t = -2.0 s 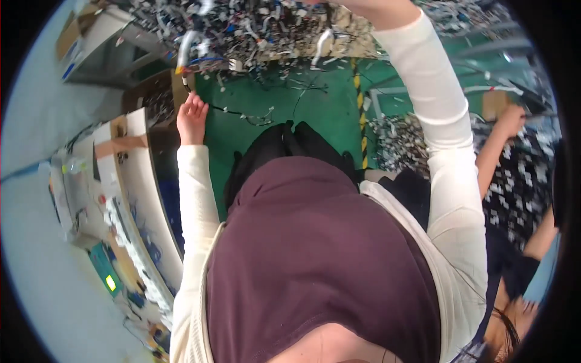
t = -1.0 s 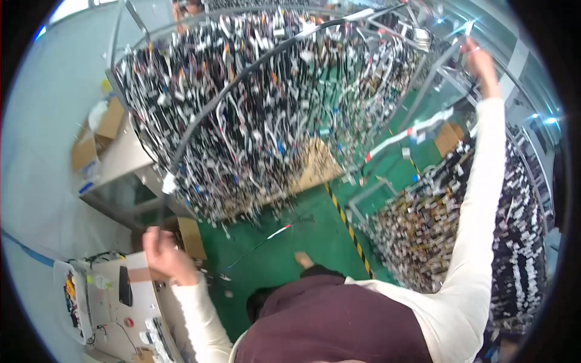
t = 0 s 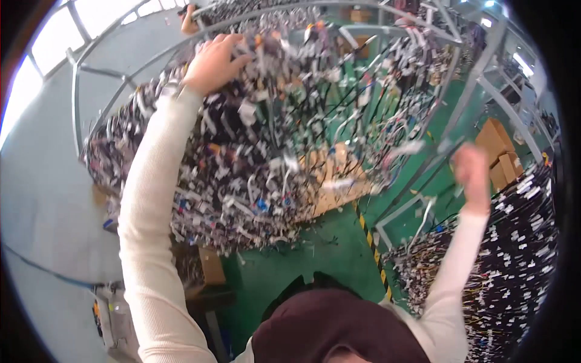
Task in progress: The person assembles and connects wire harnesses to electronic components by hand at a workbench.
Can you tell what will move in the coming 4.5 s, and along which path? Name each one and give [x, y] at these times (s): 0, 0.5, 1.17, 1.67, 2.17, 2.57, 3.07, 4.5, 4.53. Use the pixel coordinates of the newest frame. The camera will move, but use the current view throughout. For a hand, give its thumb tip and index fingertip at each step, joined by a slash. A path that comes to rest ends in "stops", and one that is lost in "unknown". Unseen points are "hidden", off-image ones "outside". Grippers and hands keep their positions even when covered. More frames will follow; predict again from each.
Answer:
left hand: [257, 58]/[248, 35] outside outside unknown
right hand: [478, 144]/[475, 159] outside/[383, 2] [176, 315]/[167, 313] [172, 312]/[170, 310] outside outside outside outside outside

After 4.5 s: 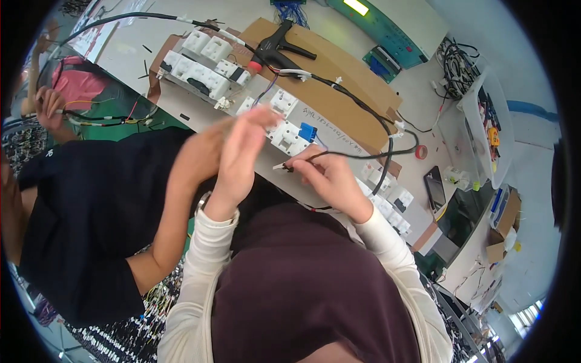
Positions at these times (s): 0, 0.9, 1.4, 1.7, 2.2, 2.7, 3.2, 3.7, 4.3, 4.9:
black wire harness with white tape: [327, 83] [320, 91] [323, 92] [321, 91] [318, 90] [332, 98] [340, 108] [349, 125] [356, 112] [355, 112]
left hand: [258, 124]/[270, 108] [269, 166]/[276, 157] [260, 143]/[261, 138] [256, 144]/[257, 139] [257, 144]/[259, 140] [258, 132]/[258, 131] [261, 135]/[259, 127] [302, 213]/[300, 184] [282, 200]/[289, 211] [252, 205]/[259, 200]
right hand: [297, 164]/[291, 165] [304, 151]/[296, 116] [305, 139]/[280, 130] [296, 134]/[281, 115] [285, 124]/[283, 117] [284, 111]/[289, 108] [280, 107]/[283, 89] [365, 213]/[367, 220] [319, 223]/[315, 204] [337, 191]/[339, 178]

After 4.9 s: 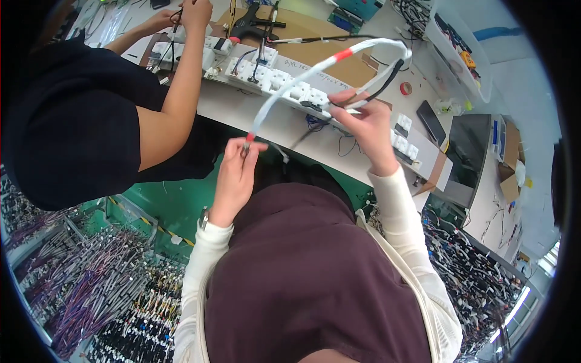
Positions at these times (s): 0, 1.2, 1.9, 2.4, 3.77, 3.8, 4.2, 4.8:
black wire harness with white tape: [327, 38] [322, 47] [340, 44] [328, 37] [325, 22] [325, 24] [322, 25] [329, 37]
left hand: [254, 149]/[261, 148] [268, 185]/[264, 178] [243, 189]/[245, 177] [244, 176]/[246, 161] [261, 101]/[261, 94] [261, 98]/[260, 92] [264, 98]/[262, 91] [254, 104]/[263, 95]
right hand: [334, 111]/[332, 100] [305, 105]/[309, 102] [350, 133]/[342, 128] [323, 102]/[322, 95] [304, 106]/[301, 101] [304, 106]/[301, 100] [301, 101]/[298, 95] [278, 103]/[265, 94]

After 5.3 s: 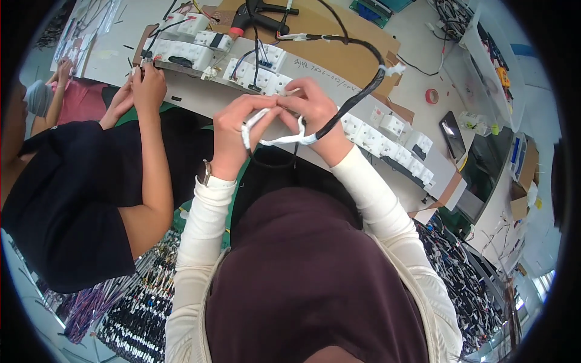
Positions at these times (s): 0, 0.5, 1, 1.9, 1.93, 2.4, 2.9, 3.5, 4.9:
black wire harness with white tape: [343, 39] [347, 32] [344, 33] [351, 28] [352, 31] [341, 58] [366, 90] [363, 75] [348, 105]
left hand: [276, 109]/[273, 100] [276, 93]/[273, 93] [275, 93]/[269, 95] [266, 127]/[267, 120] [270, 138]/[274, 133] [301, 129]/[312, 146] [323, 215]/[328, 214] [360, 207]/[363, 189] [326, 145]/[339, 140]
right hand: [286, 110]/[281, 100] [285, 102]/[299, 78] [285, 105]/[300, 88] [304, 103]/[306, 88] [309, 107]/[311, 90] [301, 215]/[304, 181] [380, 197]/[356, 206] [355, 204]/[346, 198] [352, 183]/[349, 174]

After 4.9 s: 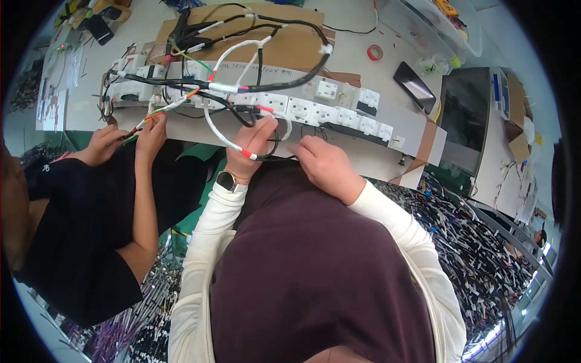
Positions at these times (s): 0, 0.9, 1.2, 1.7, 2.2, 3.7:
black wire harness with white tape: [272, 87] [272, 74] [268, 81] [265, 89] [266, 67] [270, 58]
left hand: [265, 132]/[273, 123] [267, 129]/[274, 121] [270, 130]/[274, 119] [262, 128]/[271, 118] [263, 119]/[267, 111] [274, 156]/[292, 153]
right hand: [302, 162]/[295, 153] [306, 132]/[300, 124] [307, 132]/[303, 124] [306, 163]/[300, 160] [307, 166]/[304, 157] [301, 120]/[300, 115]

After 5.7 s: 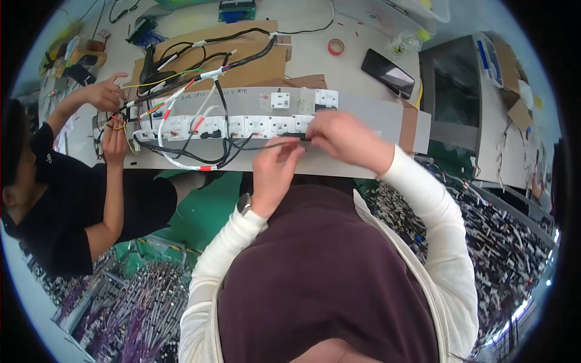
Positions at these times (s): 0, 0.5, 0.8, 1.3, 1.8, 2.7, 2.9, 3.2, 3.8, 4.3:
black wire harness with white tape: [227, 67] [225, 72] [225, 74] [223, 73] [221, 77] [218, 74] [215, 77] [214, 73] [201, 83] [211, 82]
left hand: [295, 152]/[293, 142] [271, 97]/[266, 91] [275, 102]/[273, 95] [266, 124]/[266, 89] [281, 124]/[261, 88] [216, 170]/[219, 158] [213, 168]/[217, 158] [200, 168]/[206, 159] [169, 121]/[186, 122] [175, 140]/[152, 141]
right hand: [312, 144]/[309, 138] [291, 95]/[286, 89] [298, 98]/[294, 92] [282, 106]/[277, 101] [286, 110]/[285, 103] [294, 94]/[296, 86] [296, 95]/[298, 87] [298, 93]/[301, 85] [296, 94]/[299, 84] [293, 97]/[295, 88]

